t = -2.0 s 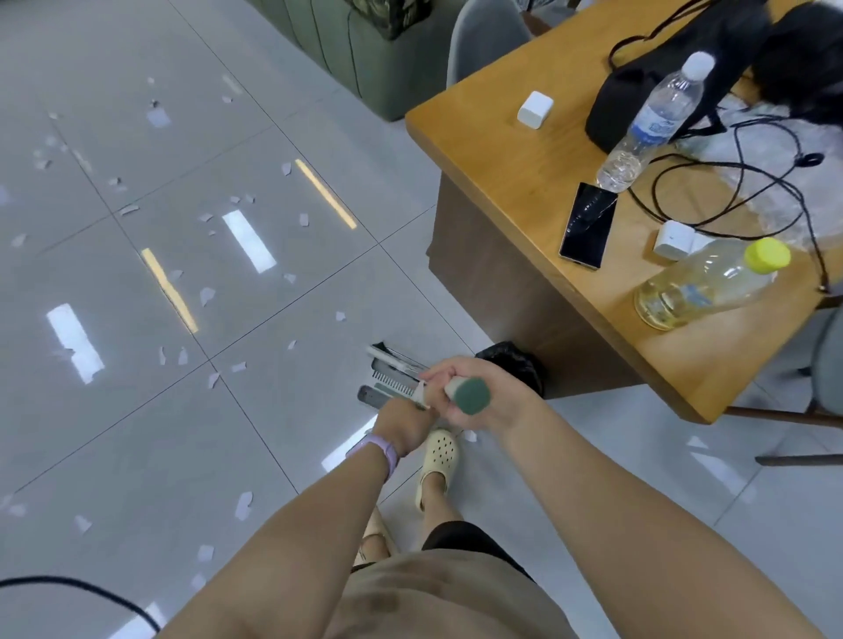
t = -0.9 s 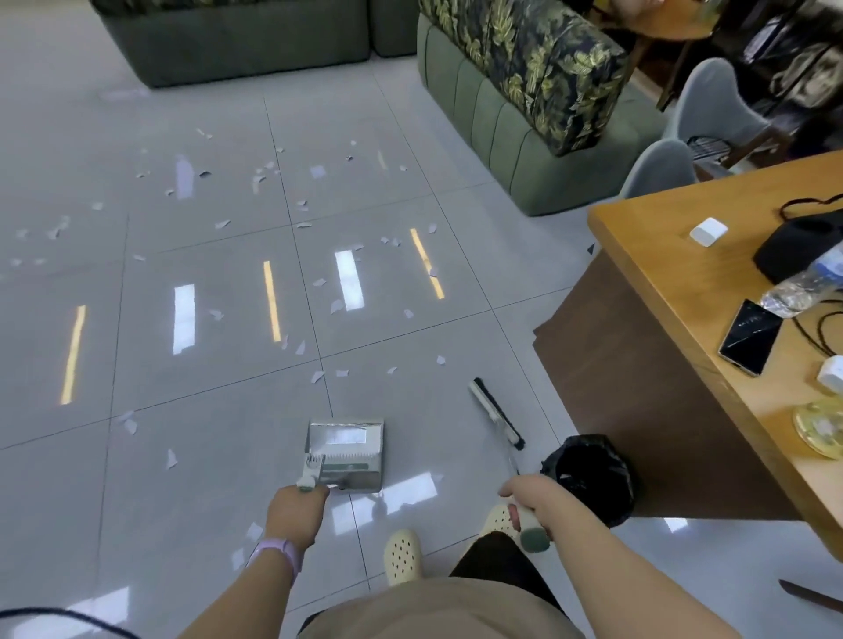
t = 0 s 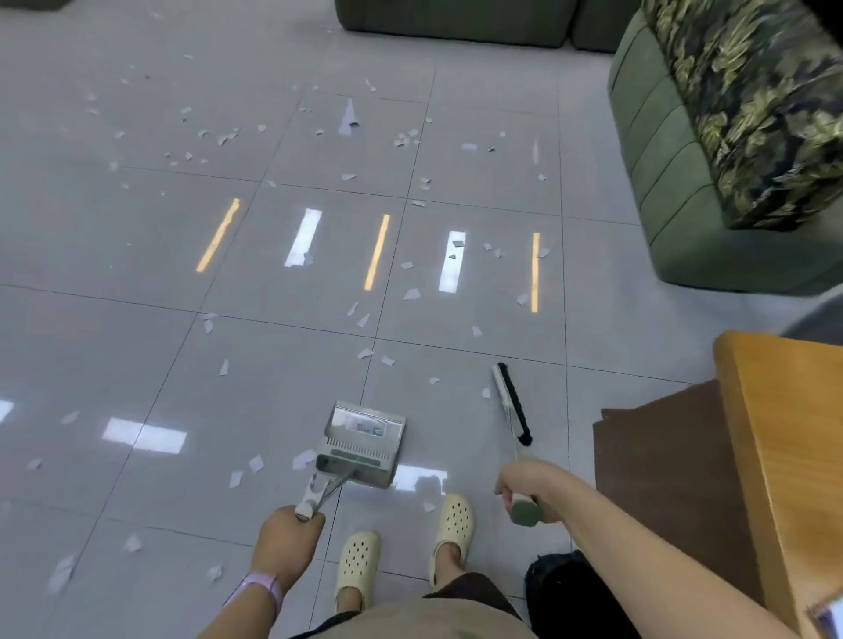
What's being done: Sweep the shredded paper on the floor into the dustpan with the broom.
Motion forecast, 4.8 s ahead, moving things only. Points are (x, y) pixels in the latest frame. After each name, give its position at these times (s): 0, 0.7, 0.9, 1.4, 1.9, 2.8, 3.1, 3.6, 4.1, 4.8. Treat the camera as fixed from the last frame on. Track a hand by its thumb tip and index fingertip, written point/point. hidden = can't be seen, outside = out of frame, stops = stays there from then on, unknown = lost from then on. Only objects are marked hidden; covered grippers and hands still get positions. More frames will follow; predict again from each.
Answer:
broom with green-tipped handle: (511, 432) (430, 367) (506, 372) (540, 340) (395, 273) (558, 185) (627, 203) (482, 165) (469, 137) (588, 136)
white long-handled dustpan: (354, 452) (367, 445) (367, 421) (364, 339) (334, 305) (434, 235) (466, 214) (446, 215) (439, 199) (428, 174)
left hand: (313, 522)/(306, 539) (333, 515)/(330, 530) (348, 482)/(349, 498) (347, 393)/(348, 401) (334, 336)/(329, 337) (418, 259)/(420, 266) (444, 240)/(448, 243) (424, 235)/(423, 244) (425, 228)/(426, 232) (415, 192)/(415, 193)
right hand: (506, 499)/(502, 495) (483, 434)/(485, 431) (533, 430)/(530, 431) (540, 358)/(541, 362) (418, 333)/(416, 330) (546, 234)/(547, 233) (609, 240)/(611, 232) (506, 208)/(504, 202) (516, 174)/(513, 172) (590, 171)/(589, 173)

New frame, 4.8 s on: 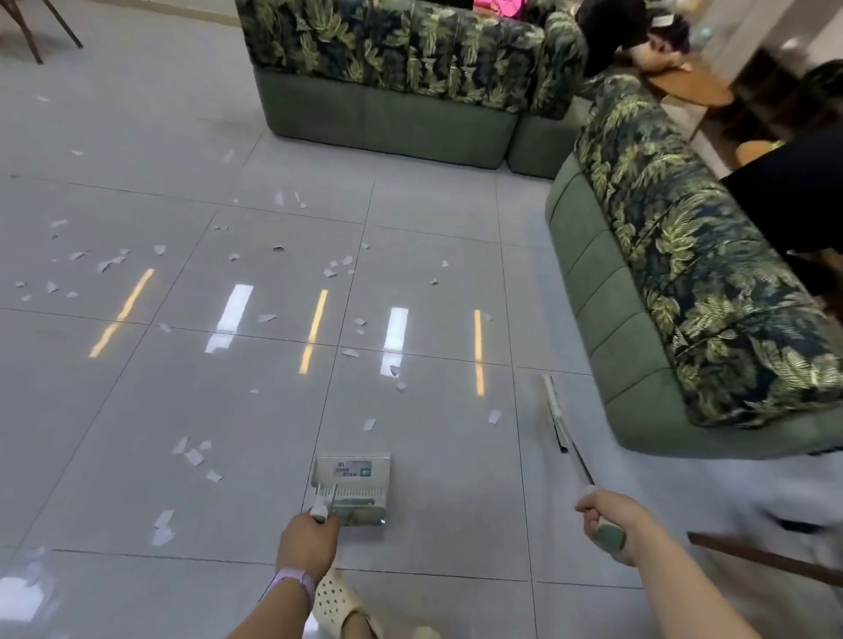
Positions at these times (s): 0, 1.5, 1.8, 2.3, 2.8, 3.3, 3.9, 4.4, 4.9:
broom with green-tipped handle: (573, 451) (430, 371) (531, 356) (404, 337) (393, 282) (543, 271) (419, 253) (353, 218) (481, 190)
white long-handled dustpan: (350, 490) (309, 465) (339, 435) (355, 395) (355, 357) (382, 320) (368, 291) (351, 277) (368, 234)
left hand: (330, 523)/(328, 545) (309, 492)/(311, 509) (328, 465)/(331, 480) (341, 430)/(342, 444) (347, 384)/(352, 396) (366, 343)/(371, 355) (349, 312)/(348, 319) (336, 293)/(338, 301) (369, 254)/(372, 263)
right hand: (583, 520)/(580, 516) (456, 432)/(462, 431) (523, 401)/(520, 398) (436, 391)/(430, 388) (458, 330)/(456, 320) (529, 303)/(532, 297) (443, 291)/(438, 290) (411, 237)/(407, 239) (516, 209)/(517, 209)

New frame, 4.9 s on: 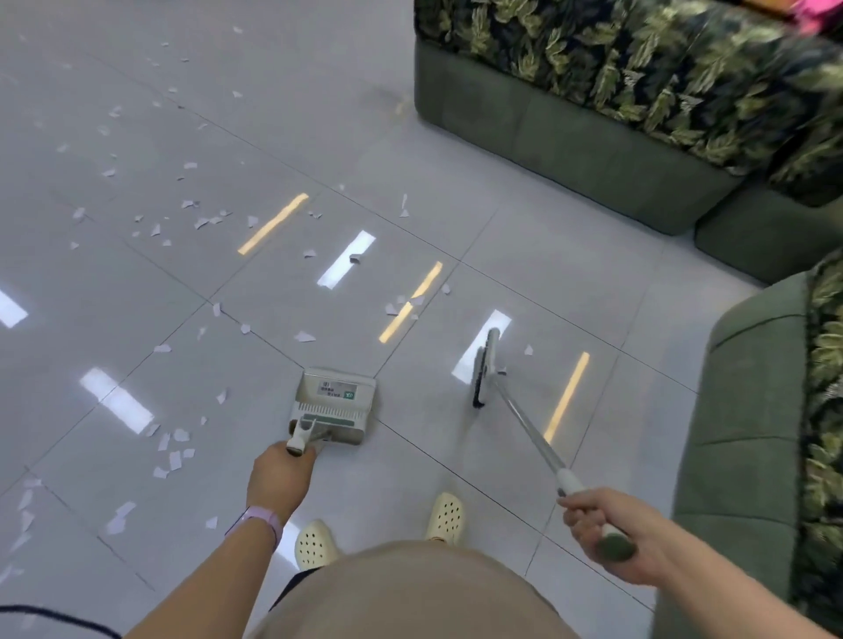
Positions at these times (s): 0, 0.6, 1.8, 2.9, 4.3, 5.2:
broom with green-tipped handle: (527, 426) (631, 413) (520, 281) (397, 185) (196, 239) (357, 129)
white long-handled dustpan: (331, 408) (444, 386) (356, 283) (349, 265) (196, 340) (267, 224)
left hand: (310, 449)/(304, 469) (399, 432)/(388, 456) (358, 318)/(357, 331) (344, 302)/(352, 315) (227, 370)/(234, 377) (264, 265)/(269, 273)
right hand: (561, 513)/(568, 504) (663, 524)/(665, 509) (537, 353)/(536, 349) (428, 222)/(428, 219) (256, 257)/(261, 251) (345, 161)/(343, 150)

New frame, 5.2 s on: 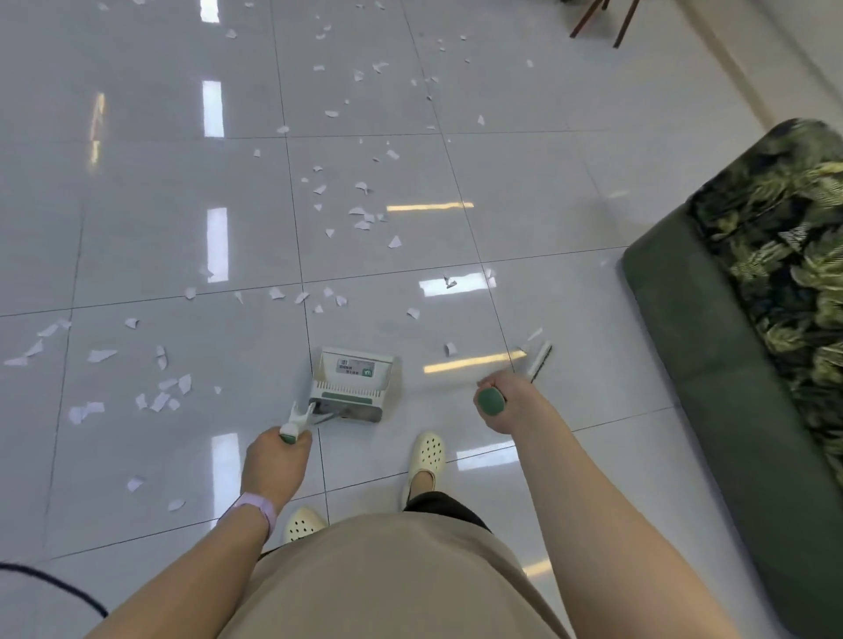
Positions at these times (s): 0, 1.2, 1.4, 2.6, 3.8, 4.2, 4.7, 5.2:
broom with green-tipped handle: (524, 374) (626, 285) (650, 313) (414, 163) (418, 58) (451, 41) (441, 56) outside
white long-handled dustpan: (348, 387) (461, 286) (476, 282) (332, 227) (402, 157) (406, 136) (393, 129) (300, 91)
left hand: (304, 435)/(297, 457) (431, 319)/(427, 336) (438, 302)/(431, 318) (352, 256)/(355, 271) (401, 192)/(409, 203) (401, 166)/(408, 176) (380, 142)/(380, 152) (296, 106)/(301, 111)
right hand: (482, 390)/(488, 385) (575, 318)/(571, 314) (603, 327)/(596, 328) (447, 196)/(449, 193) (448, 79)/(448, 89) (456, 40)/(462, 33) (439, 54)/(447, 43) (339, 5)/outside

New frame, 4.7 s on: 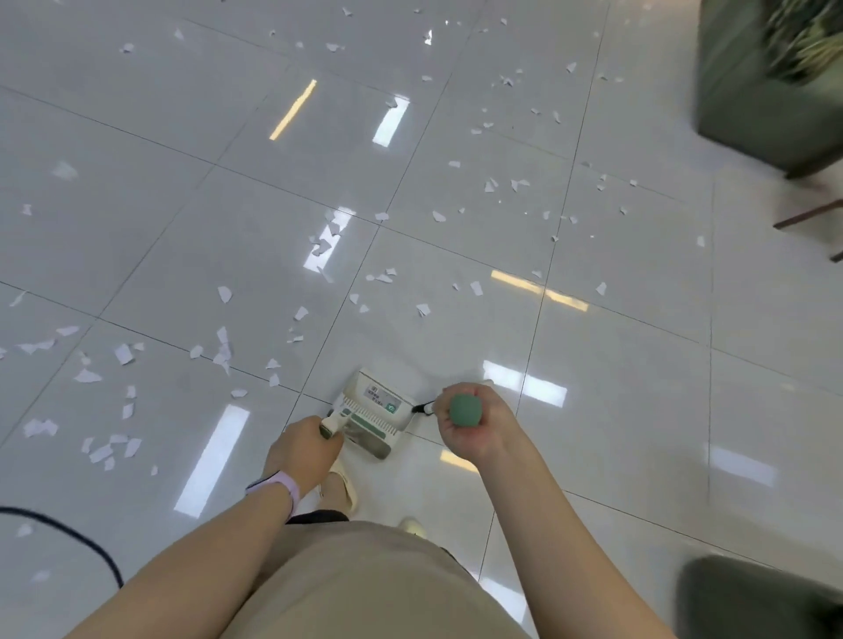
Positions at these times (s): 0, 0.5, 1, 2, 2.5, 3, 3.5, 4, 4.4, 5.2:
broom with green-tipped handle: (448, 406) (348, 259) (379, 204) (507, 88) (581, 156) (459, 126) (550, 128) (636, 160) (627, 144) (661, 141)
white long-handled dustpan: (370, 415) (291, 310) (284, 255) (381, 184) (430, 170) (394, 192) (433, 168) (504, 141) (504, 127) (510, 121)
left hand: (339, 430)/(328, 449) (274, 328)/(271, 342) (260, 289)/(260, 304) (356, 211)/(354, 222) (387, 198)/(383, 206) (364, 213)/(364, 224) (411, 185)/(409, 196) (472, 152)/(465, 162) (483, 139)/(477, 144) (505, 124)/(503, 132)
right hand: (448, 399)/(467, 391) (349, 269)/(361, 264) (347, 229)/(352, 212) (537, 73)/(550, 70) (528, 160)/(536, 152) (483, 160)/(485, 171) (555, 166)/(563, 161) (625, 193)/(636, 193) (626, 169)/(635, 176) (657, 160)/(662, 163)

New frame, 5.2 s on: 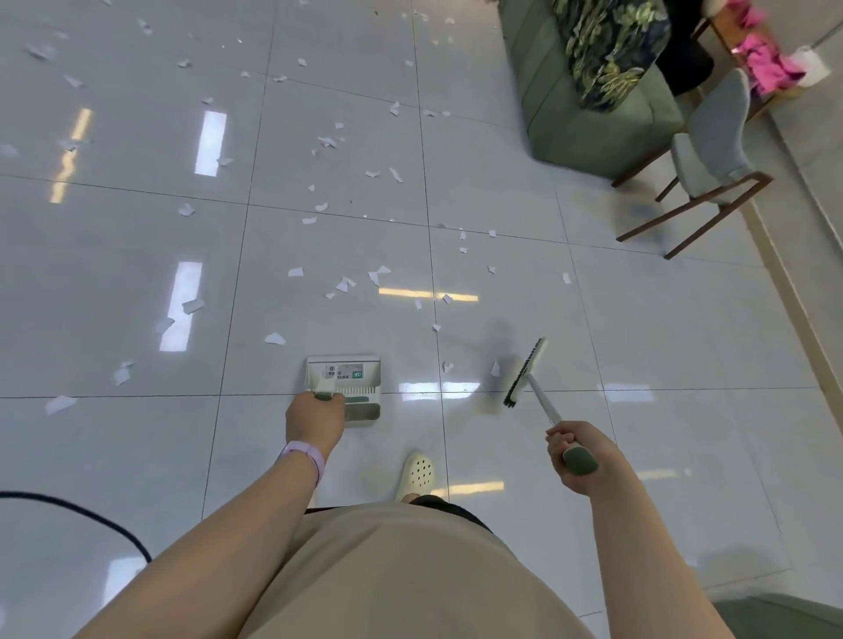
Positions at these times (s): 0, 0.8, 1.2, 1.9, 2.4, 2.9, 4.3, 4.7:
broom with green-tipped handle: (543, 398) (487, 343) (511, 307) (532, 276) (417, 235) (480, 181) (667, 175) (644, 195)
white long-handled dustpan: (342, 389) (413, 384) (398, 375) (421, 290) (374, 285) (399, 242) (563, 168) (573, 165)
left hand: (336, 397)/(337, 411) (394, 426)/(400, 446) (396, 410)/(404, 429) (407, 330)/(405, 347) (359, 321)/(362, 339) (417, 270)/(423, 288) (559, 169)/(555, 175) (556, 167)/(555, 173)
right hand: (548, 439)/(553, 435) (528, 388)/(529, 383) (544, 360)/(541, 355) (537, 311)/(532, 306) (448, 276)/(448, 272) (506, 239)/(505, 235) (658, 205)/(658, 204) (635, 219)/(629, 222)

